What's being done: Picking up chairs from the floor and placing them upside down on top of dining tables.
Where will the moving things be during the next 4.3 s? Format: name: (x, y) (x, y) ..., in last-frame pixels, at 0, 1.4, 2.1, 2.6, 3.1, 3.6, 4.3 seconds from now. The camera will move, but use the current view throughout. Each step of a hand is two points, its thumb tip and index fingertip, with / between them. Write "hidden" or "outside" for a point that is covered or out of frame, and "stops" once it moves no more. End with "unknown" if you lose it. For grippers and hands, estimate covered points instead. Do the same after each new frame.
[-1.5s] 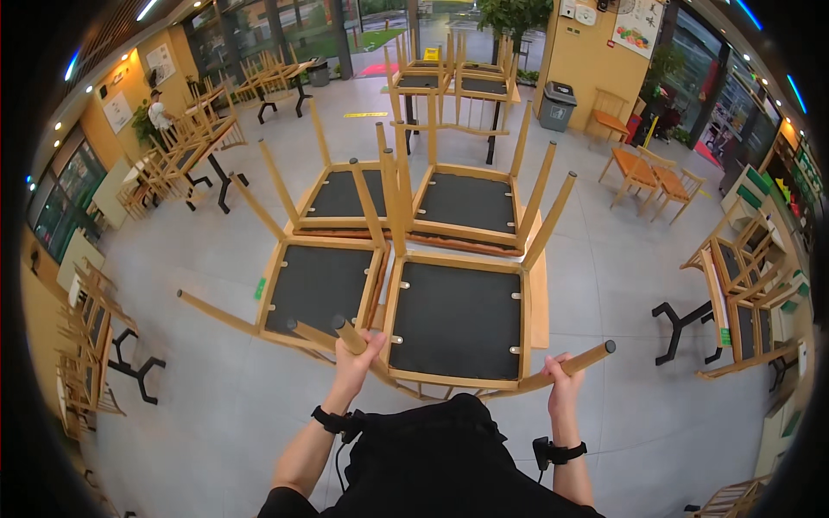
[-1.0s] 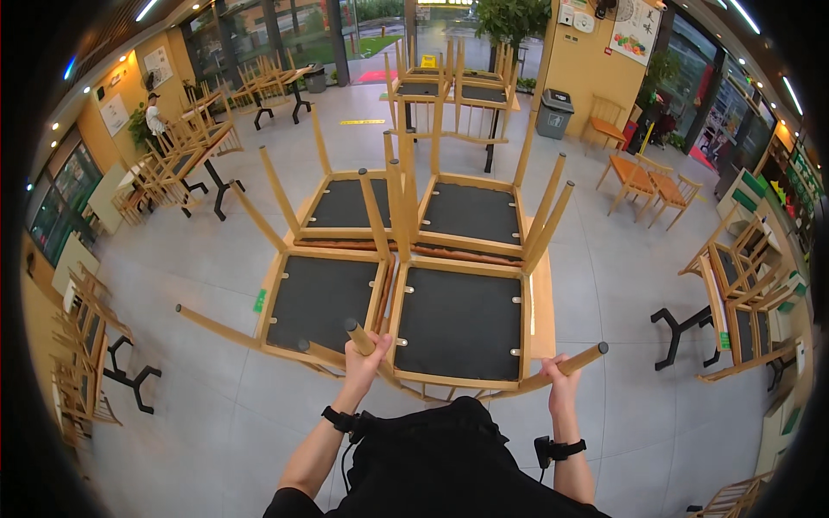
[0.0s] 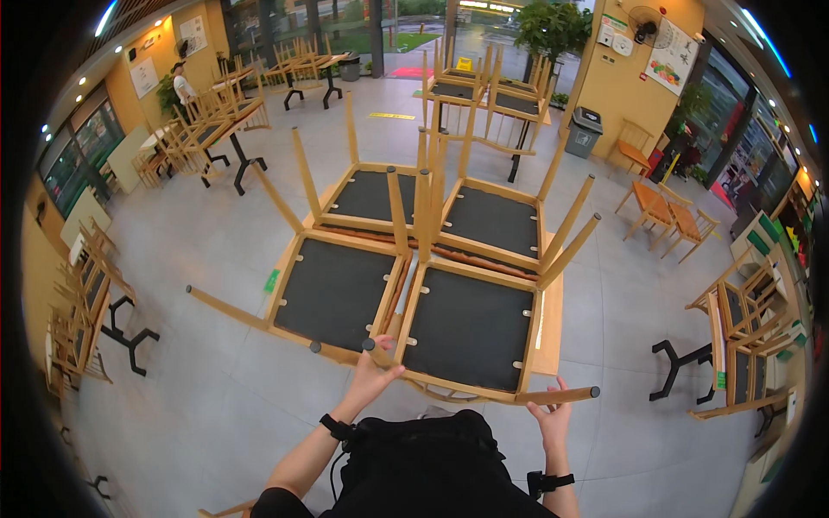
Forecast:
left hand: (405, 370)/(391, 340) outside outside outside outside outside unknown
right hand: (529, 405)/(558, 377) (377, 455)/(365, 452) outside outside outside outside outside

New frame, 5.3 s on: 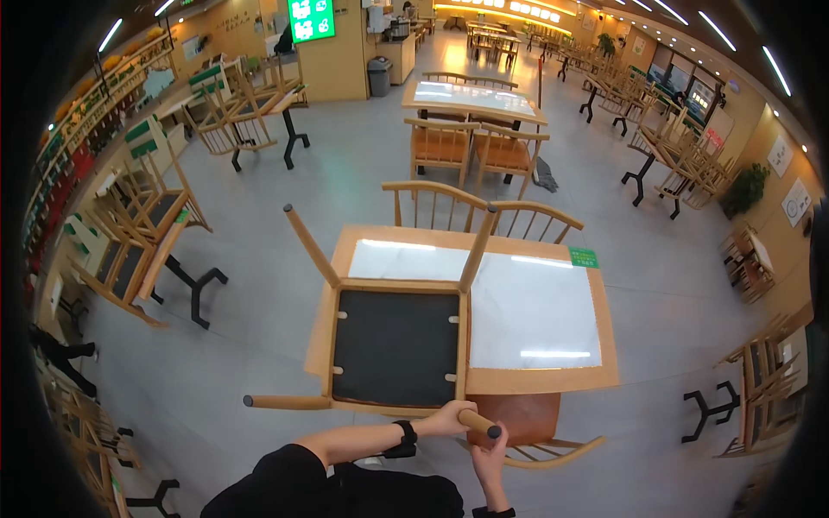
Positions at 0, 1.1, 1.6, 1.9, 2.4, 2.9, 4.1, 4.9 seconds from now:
wooden chair with orange seat: (396, 346) (392, 365) (392, 362) (396, 357) stops
wooden chair with orange seat: (521, 420) (521, 420) (521, 420) (521, 420) (512, 414) (513, 409) (535, 462) (599, 479)
left hand: (474, 427)/(475, 419) (303, 400)/(295, 394) (307, 404)/(296, 389) (309, 414)/(290, 386) (319, 456)/(309, 445) outside outside (567, 503)/(564, 505)
right hand: (471, 444)/(496, 421) (467, 402)/(469, 419) (450, 428)/(465, 415) (477, 459)/(510, 426) (512, 468)/(524, 444) (501, 462)/(504, 448) (592, 477)/(593, 472) (679, 500)/(678, 492)

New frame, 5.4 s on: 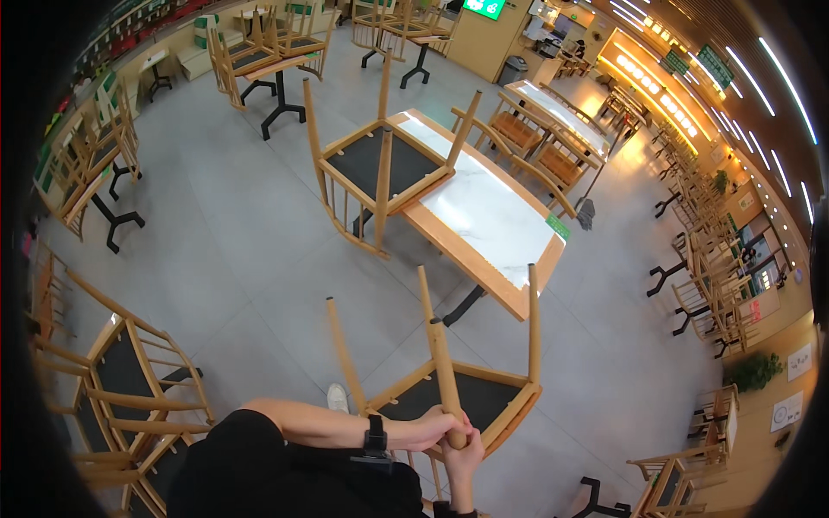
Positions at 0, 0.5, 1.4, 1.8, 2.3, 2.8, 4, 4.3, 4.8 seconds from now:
wooden chair with orange seat: (453, 408) (457, 405) (477, 275) (476, 231) (476, 228) (473, 234) stops
left hand: (472, 429)/(469, 421) (320, 323)/(311, 319) (426, 229)/(403, 246) (439, 180)/(427, 192) (449, 186)/(436, 195) (430, 205)/(428, 198) (418, 254)/(421, 253) (481, 320)/(480, 322) (564, 363)/(562, 359)
right hand: (439, 434)/(459, 427) (471, 452)/(487, 446) (513, 379)/(525, 382) (513, 307)/(525, 308) (506, 298)/(516, 299) (493, 309)/(507, 311) (469, 378)/(492, 377) (485, 428)/(502, 424) (530, 451)/(535, 450)

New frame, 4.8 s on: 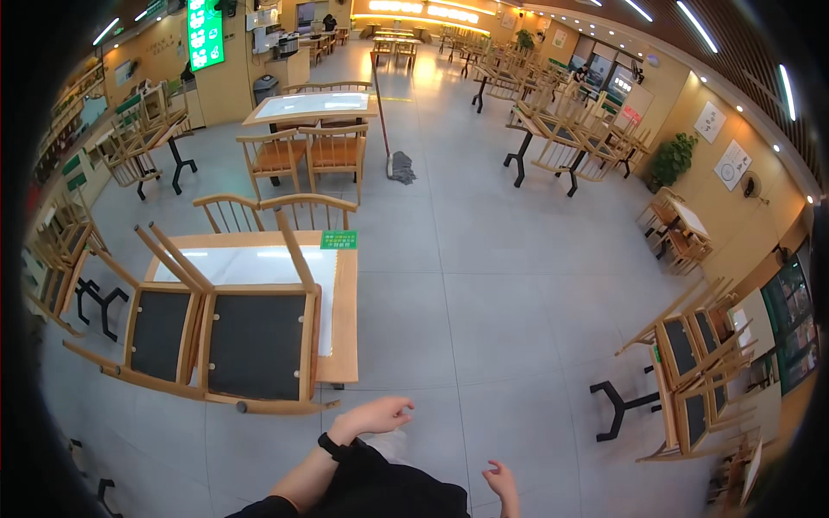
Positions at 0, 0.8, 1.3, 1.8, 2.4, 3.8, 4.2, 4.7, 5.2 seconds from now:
wooden chair with orange seat: (310, 214) (310, 214) (310, 214) (311, 232) (315, 238) (350, 212) (373, 183) (384, 169) (357, 119)
left hand: (410, 418)/(411, 408) (418, 256)/(415, 254) (345, 230)/(346, 232) (340, 232)/(338, 234) (359, 233)/(356, 235) (381, 187)/(383, 192) (400, 188)/(400, 196) (431, 161)/(423, 166) (364, 107)/(366, 109)
right hand: (481, 472)/(489, 462) (522, 338)/(523, 333) (501, 218)/(499, 216) (406, 170)/(400, 171) (333, 156)/(327, 160) (347, 186)/(346, 192) (363, 174)/(359, 174) (341, 142)/(338, 144) (291, 144)/(277, 147)

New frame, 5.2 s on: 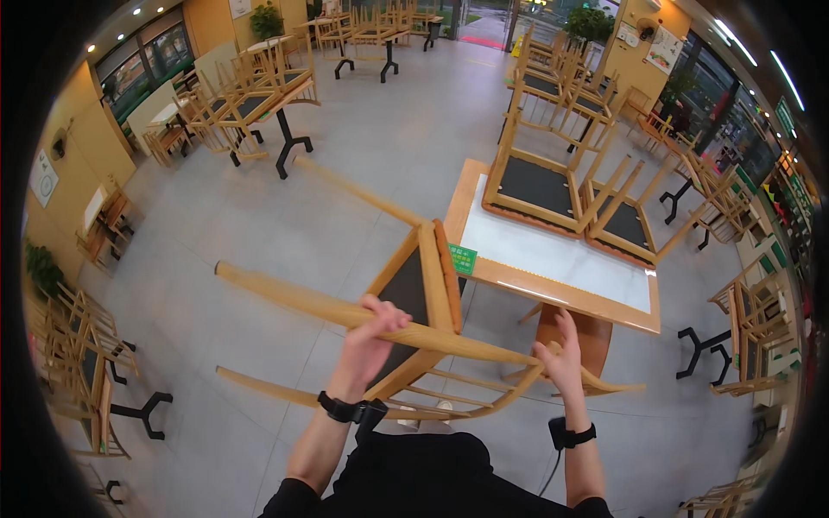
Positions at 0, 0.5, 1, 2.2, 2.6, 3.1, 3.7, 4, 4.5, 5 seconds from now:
wooden chair with orange seat: (408, 311) (442, 323) (505, 300) (531, 265) (533, 267) (532, 269) (528, 273) stops
wooden chair with orange seat: (579, 347) (579, 347) (579, 347) (579, 347) (579, 347) (579, 347) (579, 347) (578, 350) (577, 355) (584, 367)
left hand: (388, 315)/(383, 319) (492, 405)/(510, 366) (344, 261)/(344, 282) (481, 245)/(471, 266) (486, 269)/(470, 277) (485, 277)/(479, 260) (448, 320)/(430, 297) (524, 347)/(512, 323) (582, 323)/(572, 316) (585, 326)/(572, 309)
right hand: (536, 346)/(562, 311) (459, 357)/(476, 367) (549, 338)/(561, 349) (597, 311)/(599, 323) (593, 315)/(594, 324) (585, 325)/(600, 314) (577, 400)/(590, 384) (581, 396)/(586, 382) (583, 403)/(582, 396) (597, 430)/(596, 415)

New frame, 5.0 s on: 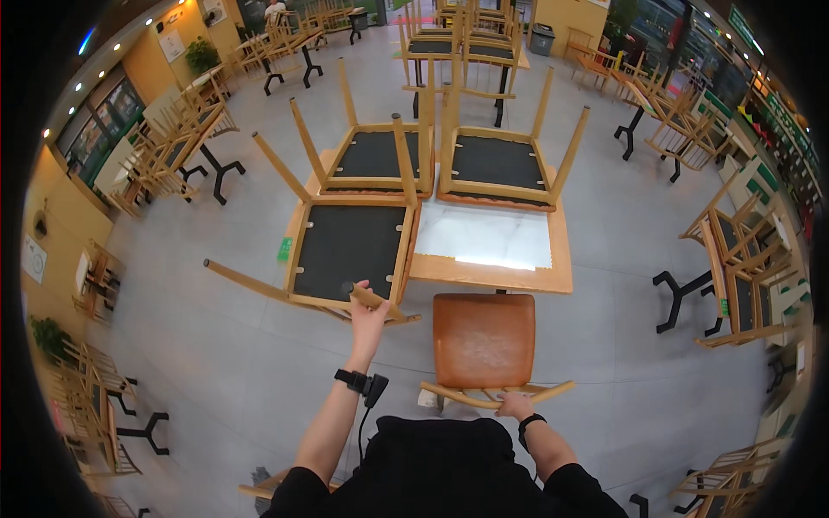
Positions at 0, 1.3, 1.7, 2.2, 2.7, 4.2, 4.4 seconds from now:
wooden chair with orange seat: (483, 341) (472, 339) (472, 339) (472, 339) (472, 339) (509, 388) (495, 402)
left hand: (386, 300)/(368, 282) (256, 279)/(248, 269) (260, 279)/(248, 265) (262, 277)/(245, 269) (279, 332)/(263, 328) (495, 443)/(488, 439) (473, 457)/(481, 445)
right hand: (495, 416)/(497, 397) (364, 292)/(377, 297) (357, 305)/(361, 297) (380, 315)/(383, 265) (464, 387)/(463, 379) (542, 382)/(547, 371) (570, 393)/(572, 383)

